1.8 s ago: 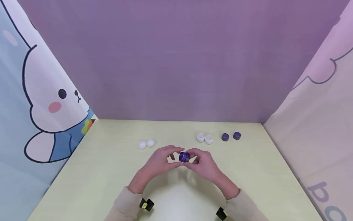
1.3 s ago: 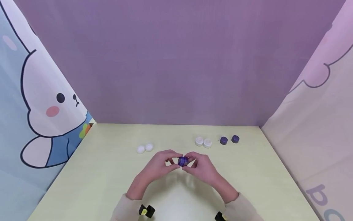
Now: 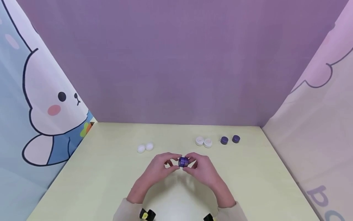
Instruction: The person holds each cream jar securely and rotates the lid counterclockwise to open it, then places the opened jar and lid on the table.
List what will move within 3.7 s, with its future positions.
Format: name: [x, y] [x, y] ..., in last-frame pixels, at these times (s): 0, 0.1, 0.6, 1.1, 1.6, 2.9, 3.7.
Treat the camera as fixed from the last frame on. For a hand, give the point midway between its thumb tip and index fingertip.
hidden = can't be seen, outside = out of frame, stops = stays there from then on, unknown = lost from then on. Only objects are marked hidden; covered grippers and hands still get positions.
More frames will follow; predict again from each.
purple cream jar: [185, 162] [185, 162] [185, 164] [185, 164] [183, 164] [181, 165] [180, 167]
purple jar lid: [180, 162] [180, 162] [180, 164] [180, 164] [178, 164] [176, 165] [174, 166]
left hand: [179, 163] [179, 163] [180, 165] [179, 165] [178, 165] [177, 167] [175, 169]

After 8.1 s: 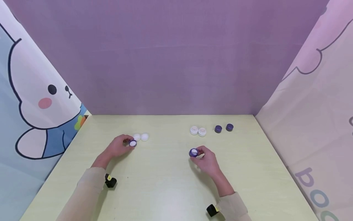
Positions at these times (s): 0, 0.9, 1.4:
purple cream jar: [194, 153] [193, 151] [197, 146]
left hand: [132, 145] [132, 143] [148, 149]
right hand: [192, 156] [192, 155] [196, 149]

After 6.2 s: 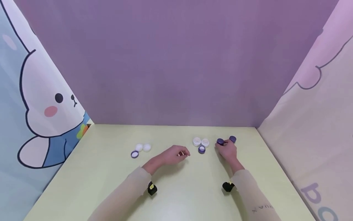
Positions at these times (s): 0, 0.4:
left hand: [187, 156] [184, 164]

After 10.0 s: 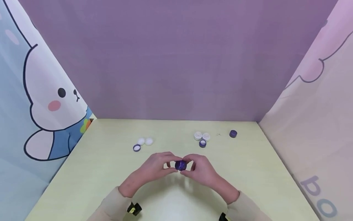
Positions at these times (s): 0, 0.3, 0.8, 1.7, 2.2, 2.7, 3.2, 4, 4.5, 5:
purple cream jar: [183, 165] [184, 165] [184, 165] [183, 163] [187, 163] [191, 164] [192, 166] [193, 169] stops
purple jar lid: [178, 165] [179, 165] [178, 165] [177, 161] [170, 161] [164, 161] [155, 160] [146, 156] [140, 152] [134, 152]
left hand: [179, 167] [179, 166] [180, 167] [178, 164] [170, 163] [164, 164] [155, 162] [146, 158] [140, 154] [133, 153]
right hand: [180, 168] [181, 168] [181, 168] [181, 166] [186, 165] [189, 167] [190, 169] [191, 171] stops

